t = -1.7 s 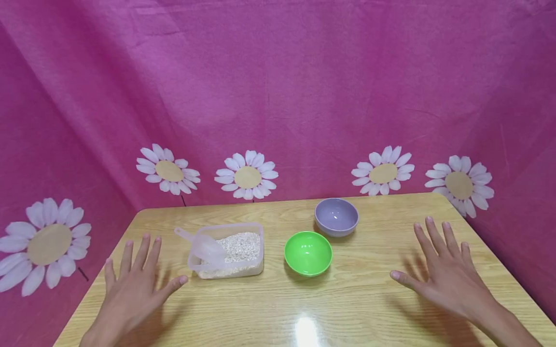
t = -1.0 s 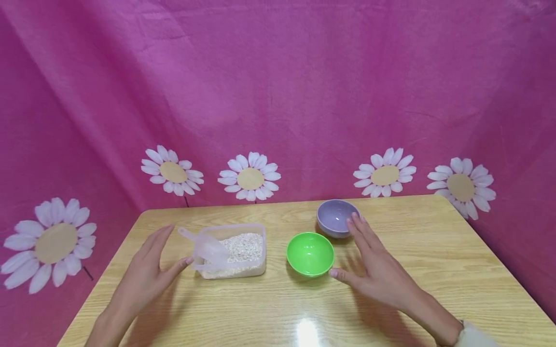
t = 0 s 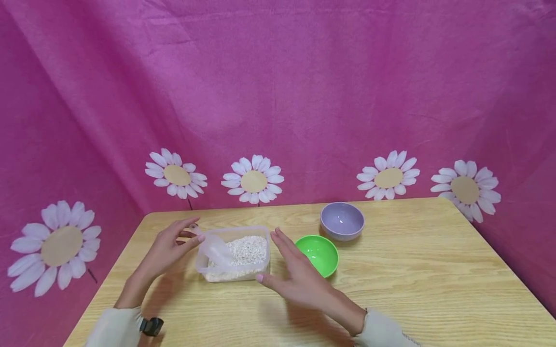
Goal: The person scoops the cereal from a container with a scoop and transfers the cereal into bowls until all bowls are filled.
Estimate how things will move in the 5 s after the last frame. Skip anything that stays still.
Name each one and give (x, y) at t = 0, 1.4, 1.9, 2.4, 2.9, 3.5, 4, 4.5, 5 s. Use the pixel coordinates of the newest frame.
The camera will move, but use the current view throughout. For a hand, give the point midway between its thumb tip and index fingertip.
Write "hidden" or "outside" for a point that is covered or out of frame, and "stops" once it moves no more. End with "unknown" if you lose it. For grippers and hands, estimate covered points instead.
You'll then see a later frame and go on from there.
translucent plastic scoop: (213, 249) (214, 252) (210, 259) (214, 260) (219, 258) (217, 254) (211, 244) (208, 239) (231, 233)
left hand: (208, 225) (211, 236) (209, 250) (212, 251) (219, 251) (215, 247) (204, 241) (201, 236) (225, 229)

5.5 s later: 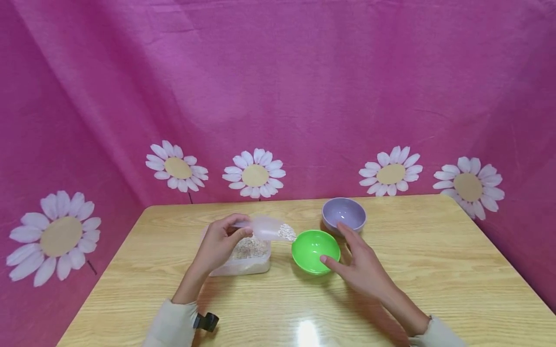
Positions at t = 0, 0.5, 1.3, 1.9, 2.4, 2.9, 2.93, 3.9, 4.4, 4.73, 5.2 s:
translucent plastic scoop: (265, 228) (286, 232) (302, 242) (301, 241) (286, 230) (241, 223) (239, 223) (205, 236) (209, 238) (214, 245) (223, 248)
left hand: (257, 224) (279, 227) (298, 234) (297, 231) (277, 223) (233, 221) (231, 222) (199, 230) (205, 232) (211, 237) (222, 243)
right hand: (330, 236) (327, 247) (327, 249) (329, 250) (331, 248) (316, 237) (314, 237) (267, 243) stops

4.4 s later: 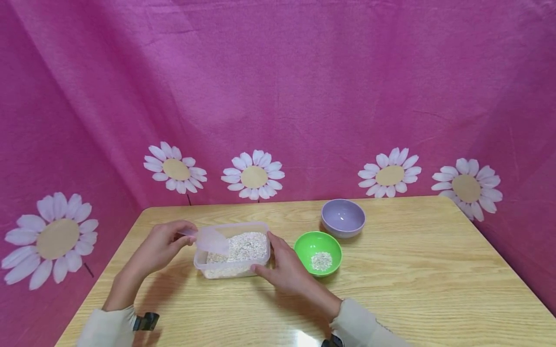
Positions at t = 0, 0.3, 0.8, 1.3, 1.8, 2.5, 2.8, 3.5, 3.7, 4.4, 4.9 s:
translucent plastic scoop: (208, 240) (212, 247) (222, 250) (224, 250) (216, 239) (213, 230) (225, 224) (270, 230) (281, 233) (304, 244) (298, 241)
left hand: (204, 234) (210, 238) (220, 244) (222, 244) (212, 235) (206, 226) (217, 221) (262, 226) (274, 227) (297, 237) (290, 233)
right hand: (265, 243) (266, 243) (265, 243) (265, 243) (266, 243) (278, 231) (297, 231) (331, 240) (330, 243) (329, 251) (329, 251)

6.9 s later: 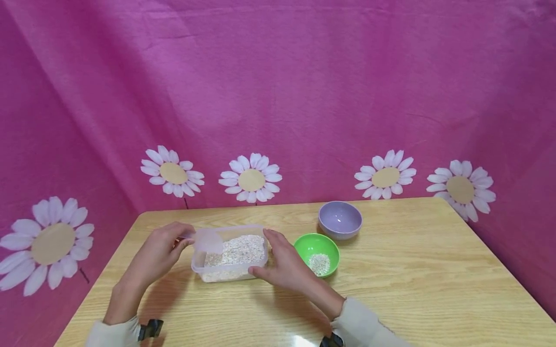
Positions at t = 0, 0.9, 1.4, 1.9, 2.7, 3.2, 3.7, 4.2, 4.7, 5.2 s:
translucent plastic scoop: (205, 240) (224, 254) (228, 253) (223, 250) (212, 236) (231, 225) (261, 229) (287, 238) (299, 241) (290, 233)
left hand: (202, 235) (226, 249) (228, 249) (221, 244) (206, 230) (225, 222) (254, 224) (281, 231) (294, 235) (284, 229)
right hand: (262, 244) (262, 245) (262, 245) (265, 243) (290, 235) (326, 240) (326, 243) (326, 249) (327, 253) (327, 253)

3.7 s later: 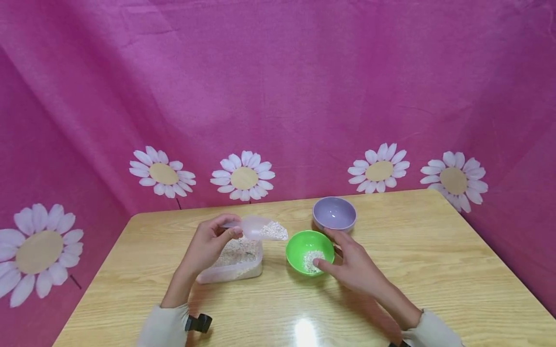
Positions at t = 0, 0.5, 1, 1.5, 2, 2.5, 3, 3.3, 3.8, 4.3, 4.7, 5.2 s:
translucent plastic scoop: (255, 228) (280, 236) (293, 239) (283, 232) (258, 225) (235, 230) (207, 235) (203, 236) (196, 241) (201, 250) (216, 257) (224, 255)
left hand: (247, 224) (274, 230) (288, 233) (276, 228) (249, 221) (227, 226) (200, 232) (196, 233) (190, 235) (200, 244) (215, 250) (224, 249)
right hand: (320, 241) (320, 246) (322, 250) (321, 250) (319, 248) (306, 239) (279, 238) (266, 239) (257, 242) stops

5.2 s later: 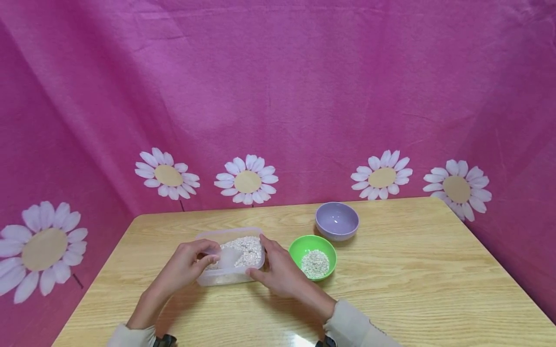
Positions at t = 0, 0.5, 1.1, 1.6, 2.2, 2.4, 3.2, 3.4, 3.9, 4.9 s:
translucent plastic scoop: (226, 257) (225, 257) (215, 245) (215, 234) (253, 228) (267, 234) (291, 247) (291, 245) (288, 236) (238, 231)
left hand: (227, 251) (225, 251) (211, 240) (210, 231) (247, 224) (260, 229) (284, 240) (285, 238) (283, 230) (231, 227)
right hand: (259, 247) (259, 247) (266, 240) (289, 237) (321, 242) (325, 246) (323, 254) (323, 254) (324, 253) (307, 243)

